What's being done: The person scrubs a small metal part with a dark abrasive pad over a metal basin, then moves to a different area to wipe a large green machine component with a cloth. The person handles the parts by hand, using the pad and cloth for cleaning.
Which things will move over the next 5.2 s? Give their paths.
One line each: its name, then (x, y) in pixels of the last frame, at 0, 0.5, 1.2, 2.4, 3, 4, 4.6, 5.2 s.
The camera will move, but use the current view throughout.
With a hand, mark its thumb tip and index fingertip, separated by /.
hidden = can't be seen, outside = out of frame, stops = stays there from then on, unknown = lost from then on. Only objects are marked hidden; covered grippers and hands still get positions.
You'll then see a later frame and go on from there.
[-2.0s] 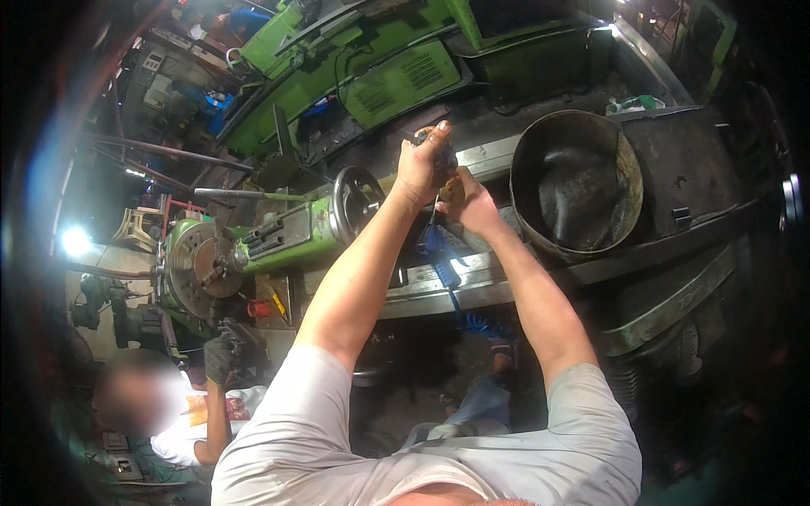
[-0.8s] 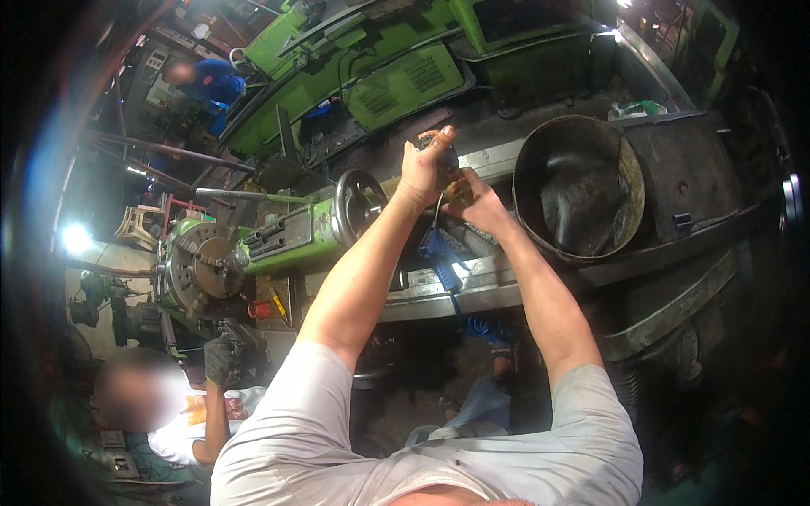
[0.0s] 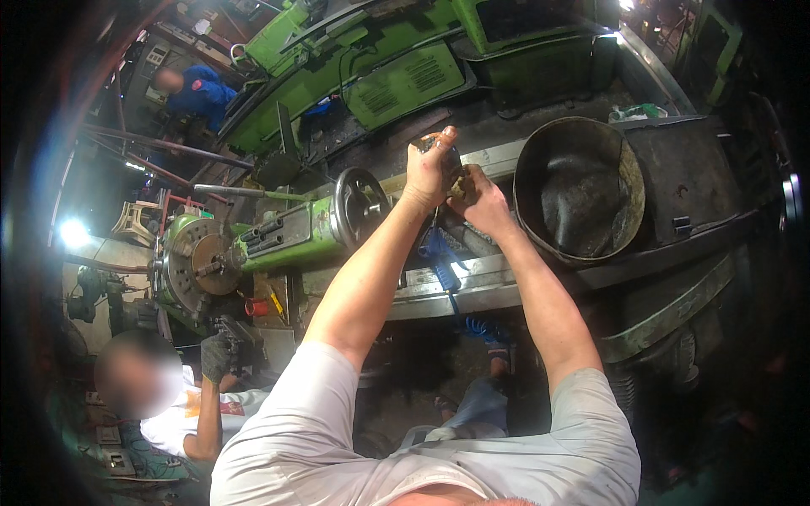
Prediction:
dark abrasive pad: (448, 159) (448, 172) (447, 170) (450, 170) (450, 172) (447, 177) (437, 157) (433, 159)
left hand: (448, 129)/(445, 149) (450, 138)/(453, 153) (447, 139)/(449, 149) (451, 136)/(448, 161) (441, 135)/(443, 152) (442, 151)/(442, 155) (451, 162)/(442, 142) (455, 148)/(449, 157)
right hand: (456, 199)/(466, 168) (456, 206)/(469, 185) (454, 205)/(464, 183) (451, 210)/(462, 177) (450, 210)/(461, 180) (450, 208)/(466, 178) (446, 207)/(462, 183) (444, 210)/(459, 185)

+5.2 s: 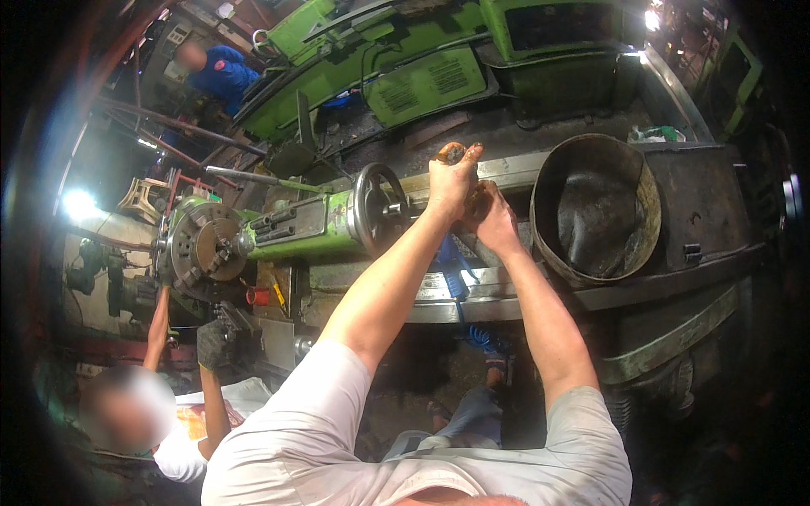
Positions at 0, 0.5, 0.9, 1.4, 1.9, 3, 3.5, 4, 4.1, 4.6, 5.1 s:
small oily metal part: (477, 202) (489, 201) hidden hidden hidden hidden hidden hidden hidden (480, 210) (525, 233)
dark abrasive pad: (457, 157) (468, 162) (467, 157) (479, 162) (463, 158) (479, 158) (481, 155) (476, 156) (462, 159) (458, 180) (472, 175)
left hand: (480, 148)/(473, 156) (487, 153)/(480, 156) (491, 149)/(479, 153) (504, 154)/(495, 163) (489, 144)/(483, 160) (491, 145)/(499, 162) (491, 143)/(491, 151) (493, 142)/(494, 156) (484, 149)/(484, 160) (437, 140)/(457, 157) (456, 150)/(478, 169)
right hand: (462, 210)/(479, 186) (470, 207)/(476, 180) (476, 210)/(481, 179) (481, 212)/(489, 182) (475, 213)/(486, 183) (489, 211)/(501, 187) (491, 210)/(503, 189) (489, 208)/(500, 180) (484, 214)/(494, 181) (474, 219)/(481, 186) (515, 244)/(517, 201)

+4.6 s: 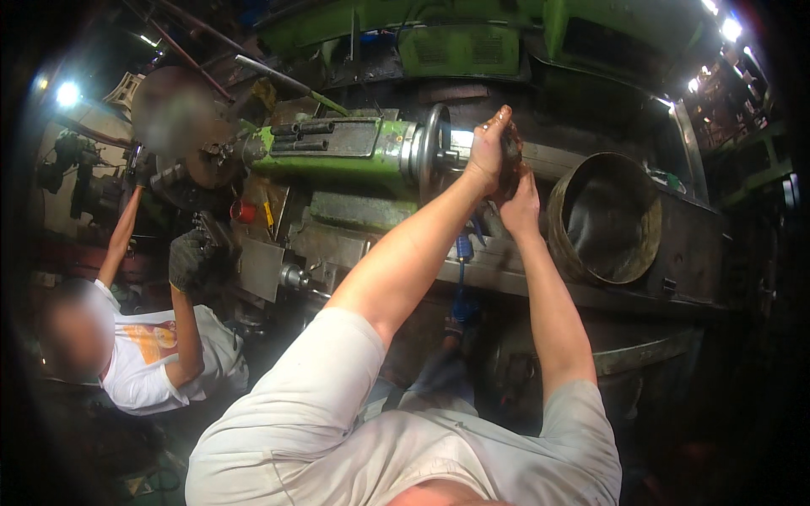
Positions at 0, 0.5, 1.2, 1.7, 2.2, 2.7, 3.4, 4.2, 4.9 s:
small oily metal part: (509, 181) (552, 215) (348, 240) (543, 216) (563, 217) (544, 204) (549, 195) hidden hidden
dark abrasive pad: (510, 147) (518, 146) (523, 156) (526, 163) (526, 157) (522, 144) (543, 147) (539, 139) (534, 138)
left hand: (504, 104)/(514, 126) (513, 119)/(524, 144) (524, 177)/(521, 177) (540, 180)/(531, 156) (537, 174)/(531, 149) (539, 158)/(532, 132) (559, 162)/(552, 150) (549, 152)/(524, 123) (543, 158)/(532, 138)
right hand: (500, 187)/(517, 159) (541, 223)/(552, 185) (375, 291)/(310, 238) (532, 249)/(531, 169) (546, 228)/(565, 193) (532, 218)/(554, 190) (541, 191)/(555, 173) (541, 182)/(546, 168) (538, 187)/(548, 169)

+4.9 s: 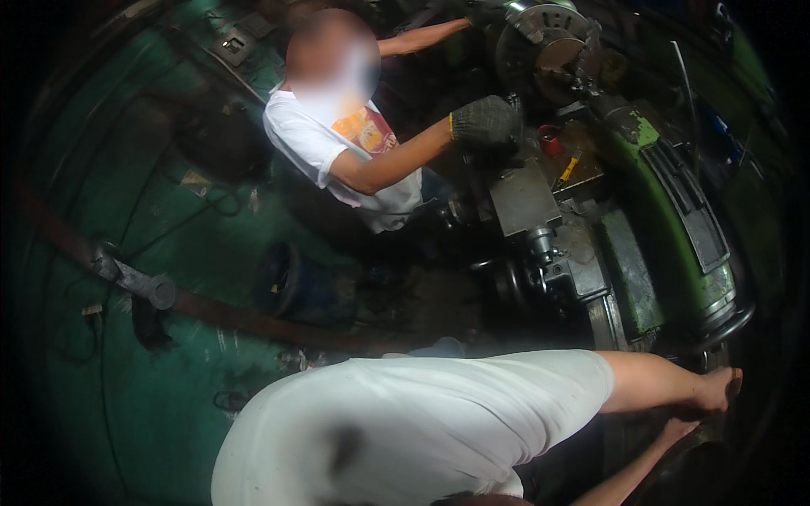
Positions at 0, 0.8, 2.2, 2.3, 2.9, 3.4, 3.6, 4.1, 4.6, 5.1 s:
dark abrasive pad: (733, 388) (734, 365) (738, 377) (738, 377) (729, 384) (724, 384) (723, 383) (734, 377) stops
left hand: (719, 408)/(732, 385) (740, 389)/(735, 379) (738, 402)/(735, 394) (739, 402)/(735, 395) (742, 384)/(737, 388) (737, 382)/(742, 386) (737, 382)/(742, 383) (732, 394)/(739, 387) (732, 402)/(739, 386) (733, 404)/(730, 392)
right hand: (688, 405)/(704, 404) (679, 386)/(711, 388) (694, 385)/(711, 382) (694, 385)/(711, 382) (691, 379)/(713, 380) (693, 376)/(715, 377) (692, 375)/(715, 377) (693, 377)/(717, 379) (691, 380)/(713, 382) (687, 382)/(708, 389)

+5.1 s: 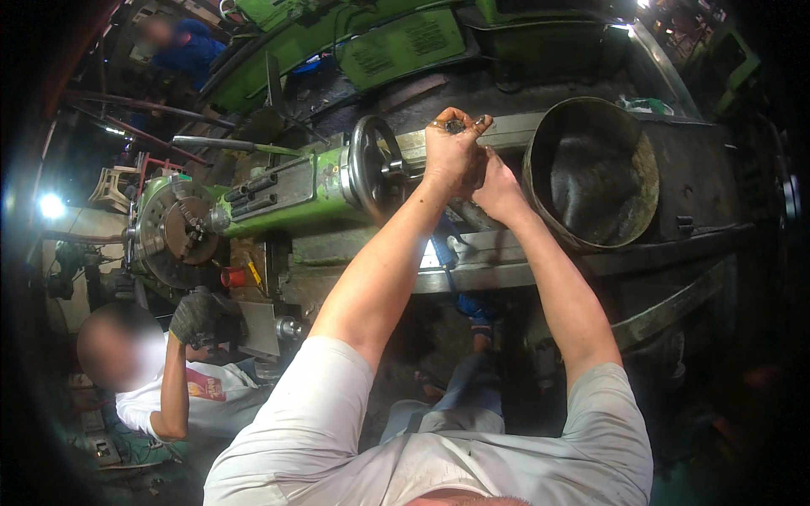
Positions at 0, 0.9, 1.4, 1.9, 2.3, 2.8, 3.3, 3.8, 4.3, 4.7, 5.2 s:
left hand: (487, 119)/(471, 128) (480, 112)/(468, 131) (482, 116)/(471, 134) (490, 119)/(475, 137) (492, 121)/(479, 134) (492, 126)/(481, 139) (487, 132)/(481, 142) (486, 135)/(481, 144) (485, 135)/(481, 141) (484, 133)/(481, 139) (490, 130)/(479, 129)
right hand: (458, 187)/(478, 152) (449, 188)/(465, 152) (446, 185)/(456, 156) (449, 180)/(457, 152) (451, 182)/(463, 148) (454, 184)/(468, 146) (460, 185)/(471, 141) (456, 188)/(469, 148) stops

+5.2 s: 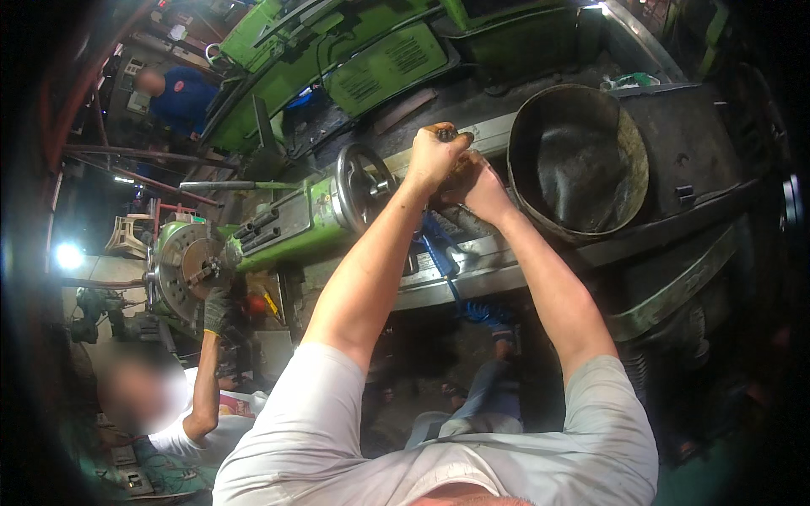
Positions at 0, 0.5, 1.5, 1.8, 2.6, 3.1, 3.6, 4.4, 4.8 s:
small oily metal part: (458, 177) (467, 175) (477, 179) (474, 180) (474, 179) (474, 176) (467, 175) (458, 177) (461, 179)
dark abrasive pad: (448, 137) (466, 161) (461, 159) (457, 165) (453, 160) (461, 158) (454, 156) (449, 158) (453, 162)
left hand: (469, 138)/(460, 139) (470, 159)/(462, 169) (473, 156)/(467, 153) (471, 147)/(474, 146) (462, 139)/(458, 141) (469, 145)/(463, 136) (464, 126)/(461, 138) (451, 120)/(452, 141) (460, 124)/(458, 144)
right hand: (443, 195)/(454, 160) (447, 185)/(460, 155) (459, 191)/(470, 165) (464, 187)/(477, 163) (465, 189)/(478, 162) (459, 191)/(471, 161) (453, 192)/(467, 159) (447, 194)/(459, 157) (445, 196)/(454, 158)

